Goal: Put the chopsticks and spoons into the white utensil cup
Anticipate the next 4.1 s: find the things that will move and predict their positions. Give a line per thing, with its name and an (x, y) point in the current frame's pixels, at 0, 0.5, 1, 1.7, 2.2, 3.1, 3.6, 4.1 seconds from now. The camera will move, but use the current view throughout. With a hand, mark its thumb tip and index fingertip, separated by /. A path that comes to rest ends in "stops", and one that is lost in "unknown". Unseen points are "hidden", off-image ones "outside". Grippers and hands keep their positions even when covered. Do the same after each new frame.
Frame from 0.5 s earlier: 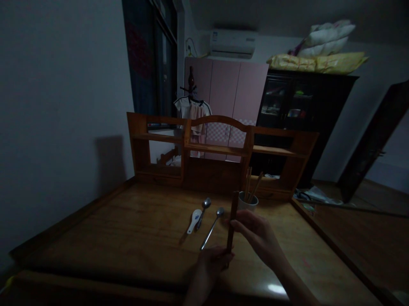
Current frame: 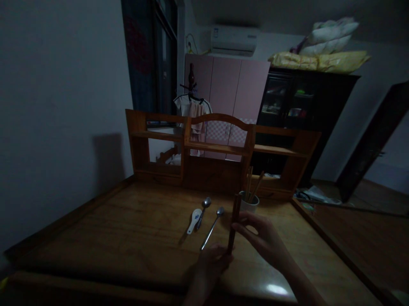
dark wooden chopsticks: (234, 224) (264, 182) (260, 190) (259, 193) (260, 193) (261, 193) (265, 193) (265, 193)
long metal spoon: (212, 228) (212, 228) (212, 228) (212, 228) (212, 228) (212, 228) (212, 228) (233, 230)
left hand: (235, 255)/(235, 251) (232, 254)/(232, 246) (232, 251)/(233, 259) (232, 252)/(234, 259) (232, 252)/(234, 260) (228, 247)/(229, 253) (211, 232)/(212, 230) (222, 248)/(225, 247)
right hand: (235, 225)/(232, 222) (278, 176)/(276, 177) (265, 183)/(266, 185) (261, 191)/(262, 191) (257, 191)/(260, 193) (261, 191)/(263, 192) (297, 225)/(289, 229) (264, 235)/(258, 234)

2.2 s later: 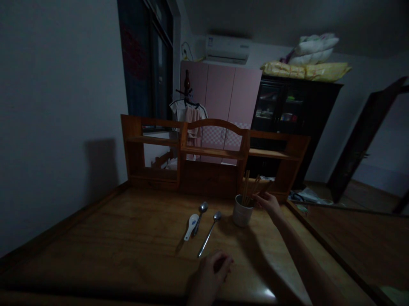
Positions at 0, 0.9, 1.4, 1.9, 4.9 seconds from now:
long metal spoon: (209, 234) (209, 234) (209, 234) (223, 232) hidden
left hand: (229, 257)/(232, 265) (225, 252)/(227, 258) (209, 237)/(209, 235) (220, 253)/(222, 252) (212, 275)/(215, 258)
right hand: (253, 194)/(255, 196) (256, 194)/(259, 195) (291, 227)/(284, 231) (260, 238)/(255, 237) (234, 190)/(241, 193)

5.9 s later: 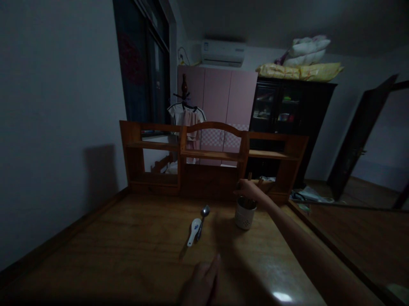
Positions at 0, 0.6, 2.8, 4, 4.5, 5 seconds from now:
short metal spoon: (201, 222) (201, 222) (199, 194) (203, 197) (205, 199) (217, 201)
right hand: (236, 192)/(239, 187) (227, 252)/(220, 254) unknown

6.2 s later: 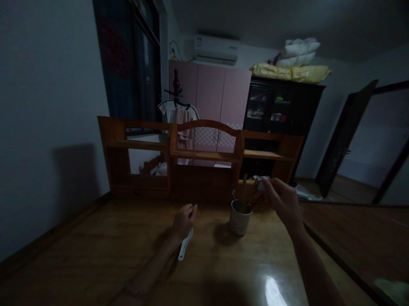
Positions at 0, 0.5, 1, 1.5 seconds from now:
short metal spoon: (254, 192) (240, 204) (236, 205) hidden
left hand: (196, 207)/(195, 217) (195, 210)/(196, 216) (194, 219)/(197, 222) (201, 215)/(196, 216)
right hand: (265, 181)/(268, 192) (243, 193)/(246, 204) (233, 196)/(239, 205) (238, 197)/(242, 202)

